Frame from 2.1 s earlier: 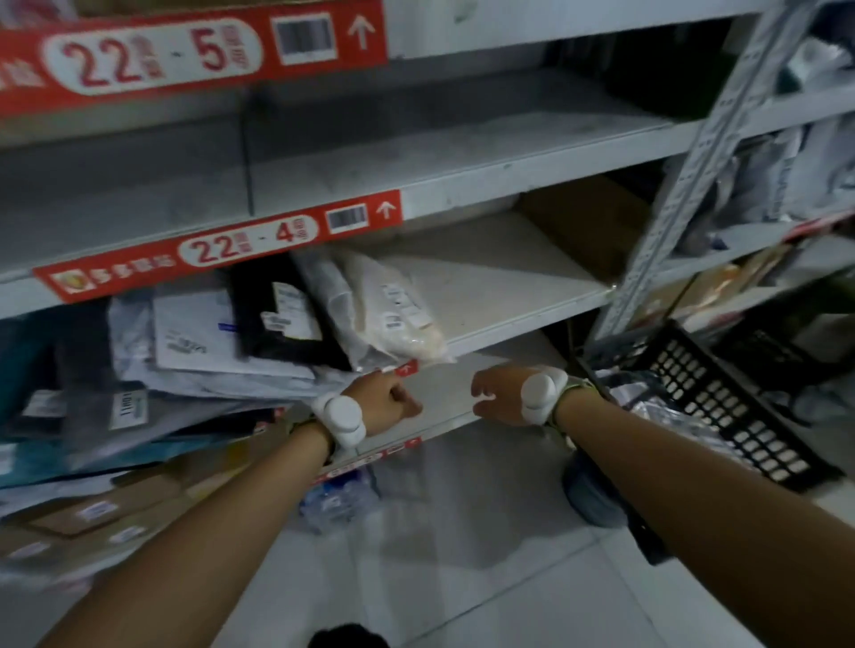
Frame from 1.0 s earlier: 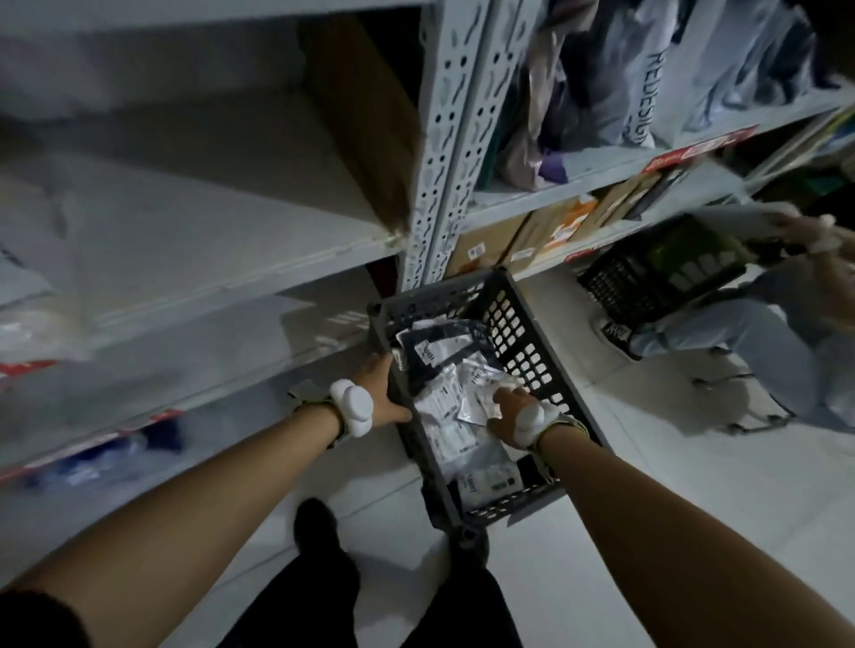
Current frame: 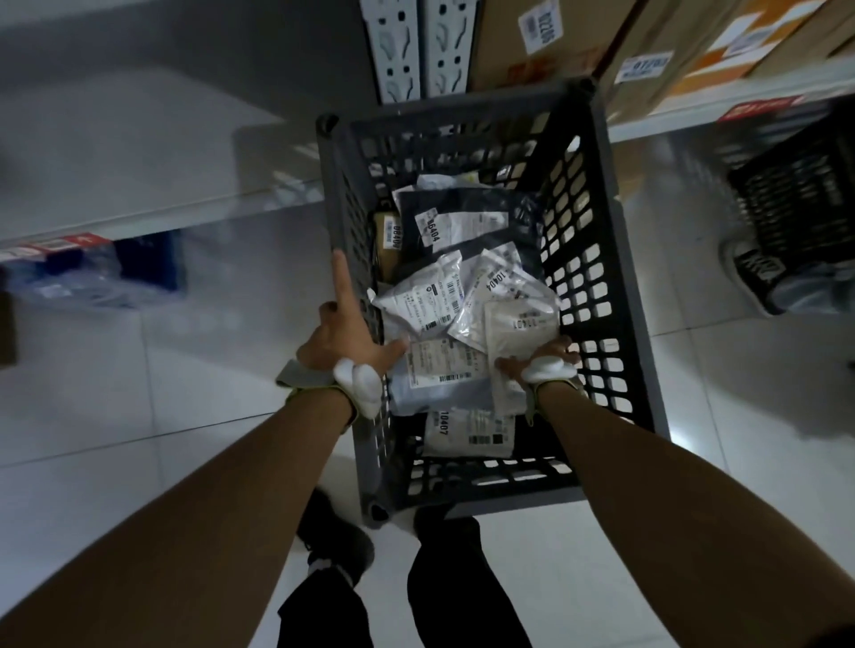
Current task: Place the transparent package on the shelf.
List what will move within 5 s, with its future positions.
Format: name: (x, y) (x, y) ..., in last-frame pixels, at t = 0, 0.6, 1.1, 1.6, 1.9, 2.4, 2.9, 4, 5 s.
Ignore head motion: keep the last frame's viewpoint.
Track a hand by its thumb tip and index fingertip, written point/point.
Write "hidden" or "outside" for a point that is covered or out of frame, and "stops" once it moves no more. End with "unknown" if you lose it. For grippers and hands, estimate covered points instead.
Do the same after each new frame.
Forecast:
white flat mailer 11401: (518, 345) (505, 351) (493, 340) (521, 333) (363, 330) hidden hidden hidden hidden
white plastic mailer 10404: (492, 291) (497, 280) (485, 271) (484, 233) (31, 89) hidden hidden hidden hidden
left hand: (408, 338)/(332, 249) (400, 333)/(330, 252) (393, 332)/(330, 256) (415, 337)/(343, 249) outside/(124, 89) unknown
right hand: (518, 353)/(563, 345) (504, 349)/(518, 346) (502, 317)/(508, 314) (523, 286)/(531, 279) (268, 80)/outside unknown

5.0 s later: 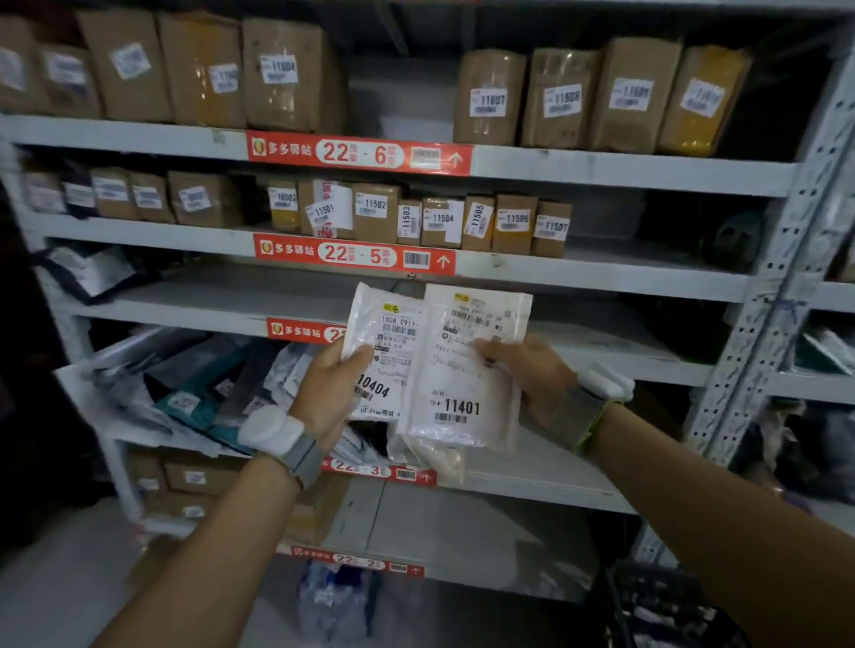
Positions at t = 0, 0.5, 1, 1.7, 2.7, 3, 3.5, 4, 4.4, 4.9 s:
white flat mailer 11401: (465, 367) (292, 332) (204, 293) (145, 278) (121, 262) (110, 257) (119, 261) stops
white plastic mailer 10404: (381, 354) (240, 334) (150, 283) (112, 264) (102, 261) (95, 255) (103, 255) stops
black package 03404: (91, 273) (91, 273) (91, 273) (91, 273) (91, 273) (91, 273) (95, 273) (81, 264) (71, 261) (66, 262)
left hand: (372, 348)/(381, 341) (237, 343)/(247, 324) (146, 296)/(150, 278) (113, 278)/(109, 281) (121, 286)/(127, 282) (111, 279)/(110, 291) (106, 277)/(87, 275) (104, 278)/(92, 284) (100, 286)/(86, 288) (157, 318)/(148, 318)
right hand: (474, 345)/(470, 338) (311, 319)/(336, 283) (221, 291)/(214, 284) (178, 281)/(183, 277) (136, 282)/(155, 272) (121, 283)/(146, 274) (139, 281)/(154, 272) (134, 284)/(154, 277) (137, 282)/(162, 284) (182, 312)/(194, 303)

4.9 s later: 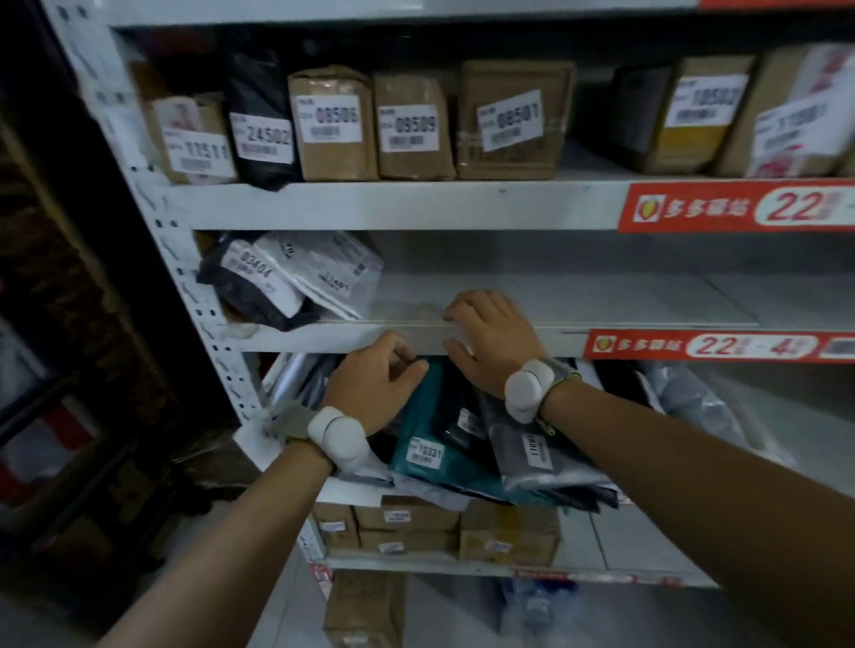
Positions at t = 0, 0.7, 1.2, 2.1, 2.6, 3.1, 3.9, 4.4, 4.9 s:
left hand: (424, 361)/(409, 362) (789, 498)/(750, 472) outside outside outside outside outside outside outside
right hand: (453, 342)/(456, 320) outside/(852, 480) outside outside outside outside outside outside outside

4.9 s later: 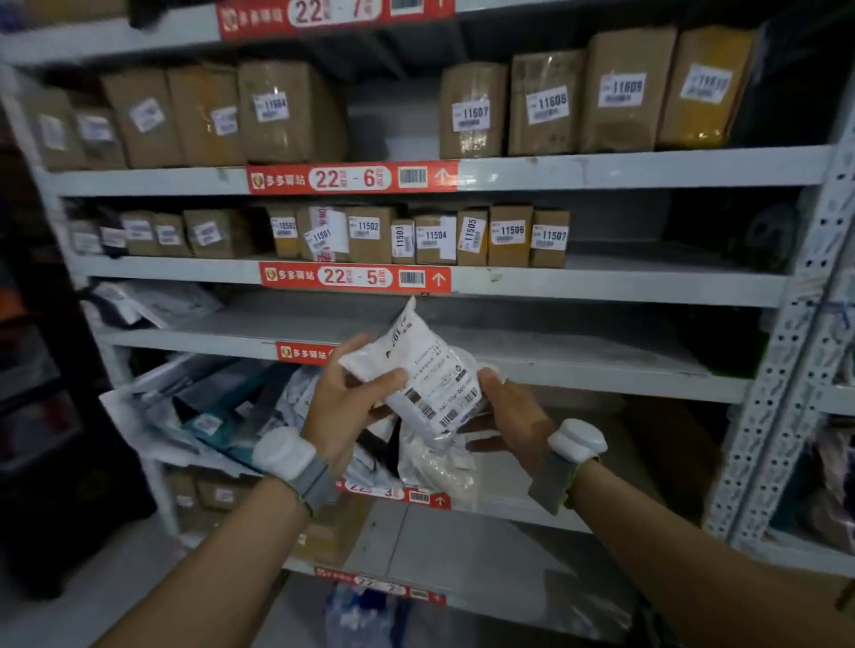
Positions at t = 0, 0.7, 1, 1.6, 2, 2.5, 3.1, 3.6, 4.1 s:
small puffy white package: (421, 377) (335, 407) (299, 373) (241, 322) (208, 312) (183, 307) stops
left hand: (404, 376)/(379, 342) (303, 393)/(304, 401) (273, 371)/(275, 376) (221, 332)/(221, 330) (189, 316)/(188, 314) (152, 309)/(156, 309) (151, 315)/(153, 329) (151, 317)/(146, 323) (163, 322)/(152, 321)
right hand: (483, 369)/(462, 398) (380, 363)/(399, 353) (317, 362)/(323, 379) (238, 330)/(256, 315) (203, 327)/(228, 302) (185, 311)/(209, 288) (175, 326)/(198, 298) (172, 331)/(201, 303) (185, 332)/(207, 306)

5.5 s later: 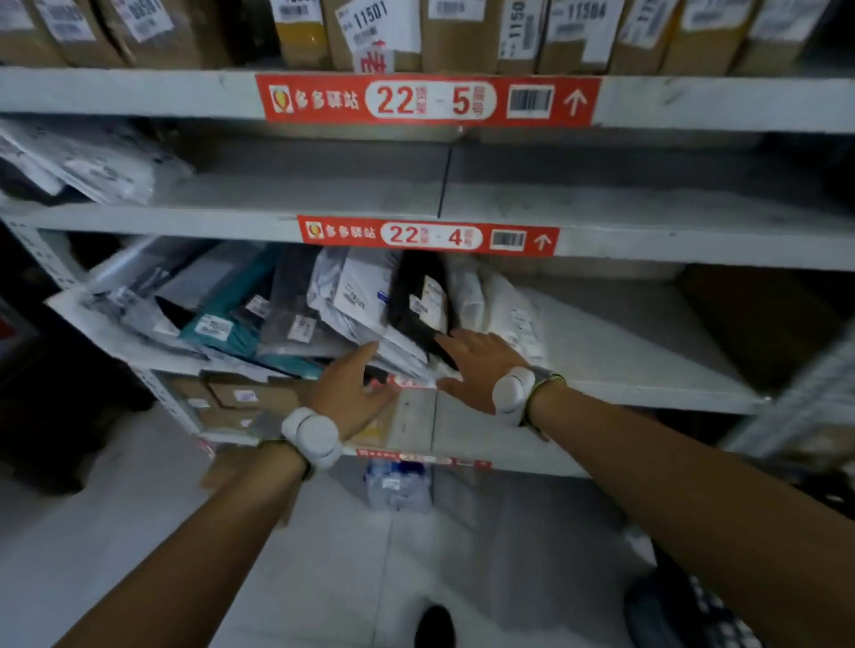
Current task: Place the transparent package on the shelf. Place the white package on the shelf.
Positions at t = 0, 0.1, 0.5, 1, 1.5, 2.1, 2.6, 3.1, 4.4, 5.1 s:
gray mailer 06410: hidden hidden hidden (797, 644) (797, 644) (794, 642) (814, 629) outside outside (769, 392)
left hand: (401, 379)/(381, 339) (422, 416)/(403, 374) (488, 487)/(457, 431) (766, 563)/(712, 494) outside/(763, 545) (750, 610)/(734, 549) (763, 620)/(739, 550) outside/(830, 526) outside/(840, 387) (708, 474)/(705, 456)
right hand: (439, 377)/(440, 330) (464, 411)/(465, 361) (564, 480)/(566, 424) outside outside outside (832, 640)/(825, 642) outside outside (827, 405)/(841, 406)

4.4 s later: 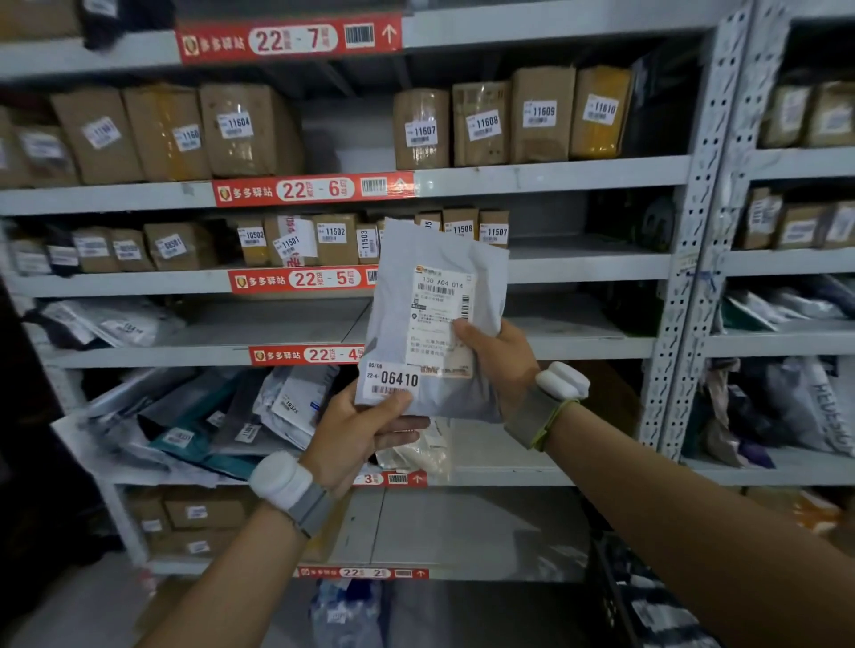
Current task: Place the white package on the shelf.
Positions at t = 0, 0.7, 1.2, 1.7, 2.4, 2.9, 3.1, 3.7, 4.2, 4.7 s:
gray mailer 06410: (434, 321) (466, 410) (574, 561) (655, 583) (653, 593) (616, 495) (600, 479) (494, 407) (483, 406) (405, 401)
white mailer 10407: outside outside outside outside outside (653, 589) (617, 540) (548, 423) (550, 388) (470, 393)
left hand: (407, 395)/(409, 378) (434, 457)/(437, 449) (546, 589)/(545, 586) (635, 619)/(634, 615) (638, 620)/(633, 615) (599, 523)/(599, 516) (592, 505)/(596, 501) (537, 449)/(501, 405) (498, 422)/(493, 395) (412, 427)/(409, 402)
right hand: (455, 328)/(452, 320) (502, 416)/(514, 418) outside unknown

